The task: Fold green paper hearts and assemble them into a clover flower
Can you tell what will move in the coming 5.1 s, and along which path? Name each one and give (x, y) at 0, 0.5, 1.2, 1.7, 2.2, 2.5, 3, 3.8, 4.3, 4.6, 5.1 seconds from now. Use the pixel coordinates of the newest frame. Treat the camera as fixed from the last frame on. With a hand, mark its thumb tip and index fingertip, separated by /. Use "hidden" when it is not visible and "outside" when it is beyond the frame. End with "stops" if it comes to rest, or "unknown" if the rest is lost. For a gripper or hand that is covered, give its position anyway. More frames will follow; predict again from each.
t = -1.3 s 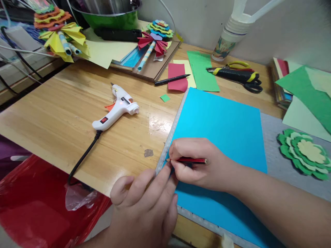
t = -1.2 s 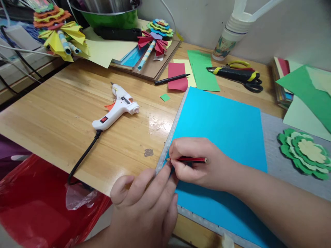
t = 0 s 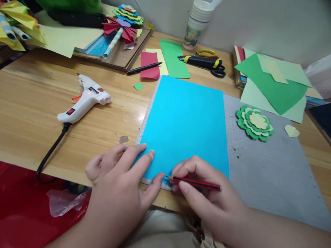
red and black pencil: (194, 183) (181, 192) (184, 192) (183, 194) (184, 191) (193, 186) (281, 173) (298, 194) (285, 177) (330, 170) outside
bright blue paper sheet: (185, 128) (185, 128) (185, 128) (185, 128) (185, 128) (185, 128) (185, 128) (188, 136) (188, 128) (180, 115) (183, 106)
left hand: (167, 168)/(164, 155) (163, 162)/(164, 155) (163, 163)/(164, 155) (164, 163)/(164, 156) (164, 162)/(165, 155) (156, 159)/(160, 151) (108, 150)/(122, 134) (157, 140)/(160, 125) (191, 184)/(185, 142) (171, 144)/(175, 127) (181, 138)/(179, 123)
right hand: (192, 177)/(191, 181) (181, 187)/(184, 198) (184, 185)/(190, 201) (183, 186)/(187, 202) (184, 185)/(188, 200) (188, 180)/(191, 191) (274, 172)/(256, 157) (299, 191)/(297, 186) (291, 178)/(281, 165) (328, 167)/(321, 151) (286, 113)/(276, 109)

